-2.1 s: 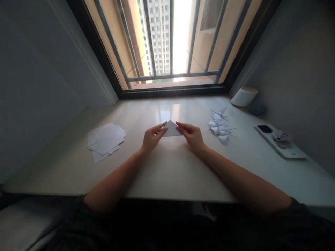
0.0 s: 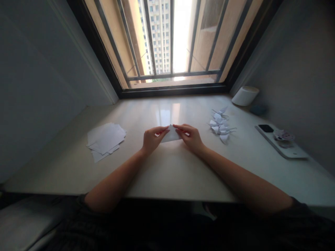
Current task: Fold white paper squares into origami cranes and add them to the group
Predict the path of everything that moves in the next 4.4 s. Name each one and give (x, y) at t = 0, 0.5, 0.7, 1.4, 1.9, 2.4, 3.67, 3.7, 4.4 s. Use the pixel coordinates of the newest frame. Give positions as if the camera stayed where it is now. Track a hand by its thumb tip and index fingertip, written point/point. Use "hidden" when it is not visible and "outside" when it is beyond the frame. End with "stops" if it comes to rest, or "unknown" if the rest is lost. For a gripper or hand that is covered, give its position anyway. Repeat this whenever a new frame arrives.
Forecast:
white origami paper square: (171, 134) (170, 136) (171, 137) (174, 130) (169, 130) (170, 130) (171, 127) (171, 127) (174, 130)
left hand: (169, 131)/(168, 127) (171, 132)/(170, 132) (170, 131)/(169, 133) (169, 129)/(166, 134) (164, 126)/(161, 134) (164, 127)/(161, 134) (174, 134)/(173, 135) (174, 134)/(173, 135) (176, 136)/(175, 138)
right hand: (176, 130)/(173, 125) (176, 132)/(171, 127) (176, 131)/(174, 123) (171, 133)/(171, 134) (171, 134)/(173, 138) (171, 133)/(174, 139) (175, 130)/(177, 136) (175, 130)/(177, 135) (188, 121)/(187, 128)

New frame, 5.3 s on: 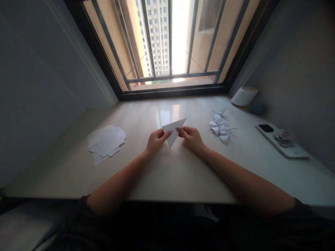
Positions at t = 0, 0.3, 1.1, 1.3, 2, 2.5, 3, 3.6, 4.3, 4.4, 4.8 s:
white origami paper square: (174, 130) (173, 131) (167, 137) (163, 133) (146, 123) (165, 133) (164, 132) (163, 127) (177, 132) (176, 130) (173, 126)
left hand: (172, 132)/(173, 132) (170, 130)/(170, 134) (169, 130)/(167, 134) (163, 125)/(163, 128) (142, 115)/(143, 118) (162, 124)/(162, 126) (161, 123)/(163, 123) (157, 121)/(164, 120) (172, 133)/(172, 134) (172, 133)/(171, 134) (163, 126)/(164, 131)
right hand: (177, 129)/(178, 136) (177, 129)/(178, 136) (172, 134)/(176, 141) (172, 133)/(175, 139) (182, 125)/(180, 129) (172, 138)/(171, 129) (172, 138)/(169, 129) (176, 133)/(171, 127) (182, 125)/(182, 125) (183, 125)/(185, 124) (184, 123)/(184, 124)

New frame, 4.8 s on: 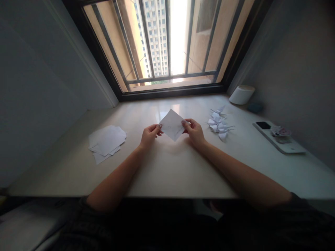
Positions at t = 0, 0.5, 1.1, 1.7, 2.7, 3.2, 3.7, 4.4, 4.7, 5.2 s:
left hand: (162, 125)/(163, 130) (156, 122)/(156, 125) (156, 123)/(156, 125) (157, 123)/(158, 126) (157, 122)/(159, 125) (161, 124)/(161, 126) (165, 127)/(162, 119) (168, 129)/(166, 121) stops
right hand: (183, 121)/(183, 123) (179, 125)/(177, 126) (179, 125)/(178, 128) (181, 123)/(180, 129) (182, 122)/(180, 126) (182, 122)/(182, 127) (176, 129)/(176, 120) (176, 129)/(174, 123) stops

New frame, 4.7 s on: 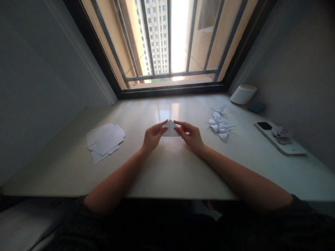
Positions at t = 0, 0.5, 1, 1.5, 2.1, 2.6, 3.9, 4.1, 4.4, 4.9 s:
left hand: (168, 129)/(167, 120) (168, 129)/(167, 120) (169, 129)/(167, 122) (167, 128)/(166, 123) (165, 126)/(164, 125) (169, 129)/(165, 132) (165, 128)/(162, 132) (165, 127)/(162, 130) (166, 127)/(164, 126) unknown
right hand: (176, 129)/(174, 122) (177, 129)/(174, 122) (176, 129)/(173, 123) (176, 130)/(171, 125) (176, 128)/(176, 122) (171, 132)/(176, 135) (171, 135)/(172, 136) (171, 134)/(171, 138) (171, 134)/(172, 138) (173, 130)/(175, 136)

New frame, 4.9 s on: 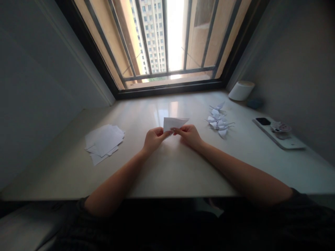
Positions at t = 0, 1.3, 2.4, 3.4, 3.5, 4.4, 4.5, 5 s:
right hand: (172, 129)/(174, 135) (186, 116)/(186, 125) (177, 124)/(177, 124) (172, 132)/(171, 131) (171, 133)/(170, 132) (173, 131)/(172, 129) (172, 132)/(171, 129) (170, 135)/(168, 132)

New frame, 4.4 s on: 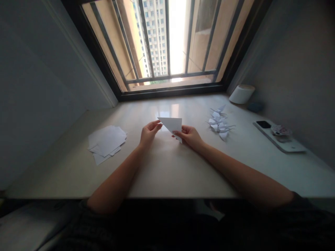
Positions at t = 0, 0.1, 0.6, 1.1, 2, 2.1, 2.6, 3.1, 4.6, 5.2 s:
white origami paper square: (173, 125) (173, 126) (171, 128) (170, 128) (173, 125) (173, 124) (166, 125) (174, 128) (173, 122) (172, 127)
left hand: (162, 124)/(161, 122) (167, 127)/(166, 128) (160, 122)/(158, 129) (156, 120)/(158, 129) (159, 122)/(161, 123) (160, 122)/(164, 127) (165, 125)/(166, 121) (168, 131)/(168, 128) (161, 125)/(165, 128) (168, 128)/(165, 117)
right hand: (174, 132)/(173, 131) (174, 134)/(172, 131) (171, 137)/(170, 134) (171, 137)/(170, 134) (179, 125)/(178, 128) (180, 125)/(179, 126) (176, 130)/(178, 132) (183, 122)/(183, 125) (181, 124)/(183, 129) (177, 128)/(183, 134)

